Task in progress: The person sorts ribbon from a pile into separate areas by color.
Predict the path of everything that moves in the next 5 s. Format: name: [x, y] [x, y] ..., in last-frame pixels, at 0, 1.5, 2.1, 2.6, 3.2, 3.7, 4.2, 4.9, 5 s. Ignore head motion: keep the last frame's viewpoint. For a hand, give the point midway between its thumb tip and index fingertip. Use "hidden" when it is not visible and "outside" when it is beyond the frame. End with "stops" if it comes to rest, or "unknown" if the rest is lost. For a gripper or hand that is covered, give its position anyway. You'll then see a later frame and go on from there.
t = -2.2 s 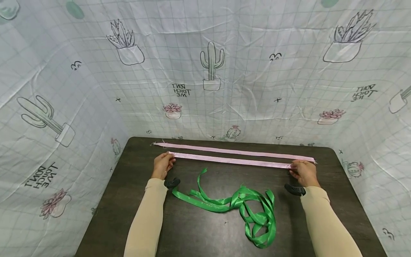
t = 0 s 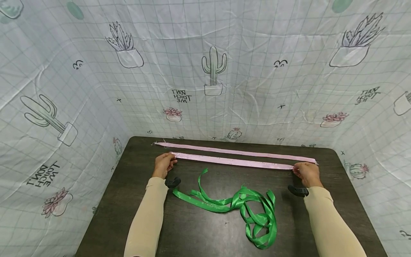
long green satin ribbon: [241, 198] [241, 198] [241, 198] [246, 198] [253, 199] [258, 183] [256, 179] [251, 182] [251, 182]
narrow green satin ribbon: [250, 232] [250, 232] [250, 232] [252, 235] [252, 234] [249, 219] stops
left hand: [183, 155] [196, 183] [204, 194] [205, 195] [205, 196] [209, 193] [223, 192] [254, 191] [254, 191]
right hand: [299, 166] [278, 188] [265, 194] [265, 199] [270, 195] [275, 179] [273, 176] [266, 180] [266, 180]

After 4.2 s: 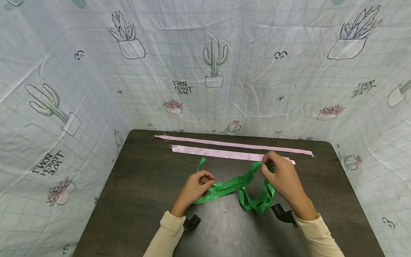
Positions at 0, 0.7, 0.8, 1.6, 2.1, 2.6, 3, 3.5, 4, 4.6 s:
long green satin ribbon: [253, 168] [249, 170] [249, 170] [241, 174] [240, 176] [238, 176] [238, 174] [237, 174] [235, 177] [234, 177]
left hand: [221, 180] [251, 179] [251, 179] [242, 175] [240, 172] [241, 172] [237, 173] [226, 173] [213, 171] [200, 171]
right hand: [269, 164] [263, 168] [263, 168] [255, 175] [249, 180] [246, 179] [251, 173] [261, 171] [267, 177] [282, 178]

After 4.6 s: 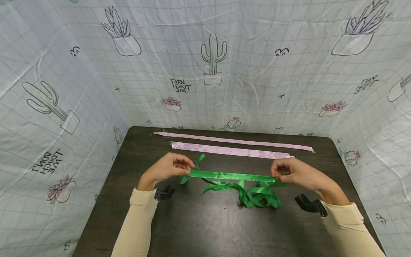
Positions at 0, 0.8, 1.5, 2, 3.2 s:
long green satin ribbon: [234, 176] [237, 174] [238, 166] [240, 167] [238, 164]
left hand: [199, 170] [183, 171] [175, 162] [169, 161] [144, 153]
right hand: [282, 178] [302, 173] [313, 166] [323, 167] [337, 170]

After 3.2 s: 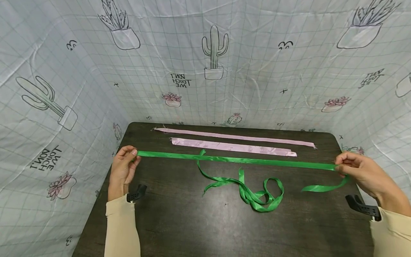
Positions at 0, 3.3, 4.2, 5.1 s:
left hand: [144, 149] [144, 146] [183, 162] [216, 173]
right hand: [340, 167] [348, 164] [309, 170] [274, 179]

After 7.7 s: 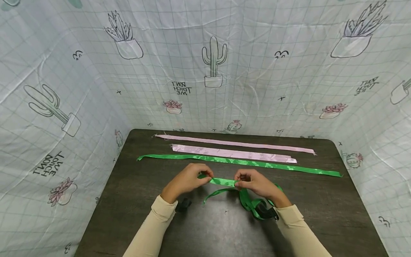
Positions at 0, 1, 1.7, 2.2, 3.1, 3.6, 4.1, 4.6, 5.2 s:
green satin ribbon: [246, 193] [248, 178] [239, 176] [236, 175] [237, 170] [237, 165] [235, 164] [235, 166] [236, 168]
left hand: [220, 178] [204, 177] [186, 171] [176, 169] [166, 165] [165, 158] stops
right hand: [242, 184] [270, 177] [284, 176] [305, 176] [324, 175] [327, 168] unknown

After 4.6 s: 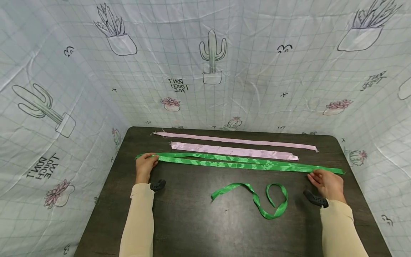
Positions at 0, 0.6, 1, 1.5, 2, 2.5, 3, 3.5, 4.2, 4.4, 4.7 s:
narrow green satin ribbon: [260, 208] [260, 208] [260, 208] [260, 208] [260, 208] [260, 208] [260, 208] [258, 210] [263, 205] [265, 198] [262, 188]
left hand: [165, 155] [166, 156] [168, 156] [167, 155] [159, 160] [189, 175] [200, 183] [202, 186] [204, 188] [206, 187] [211, 185]
right hand: [319, 169] [323, 172] [326, 174] [328, 176] [333, 183] [316, 188] [279, 199] [268, 213] [273, 211] [276, 201] [271, 188]

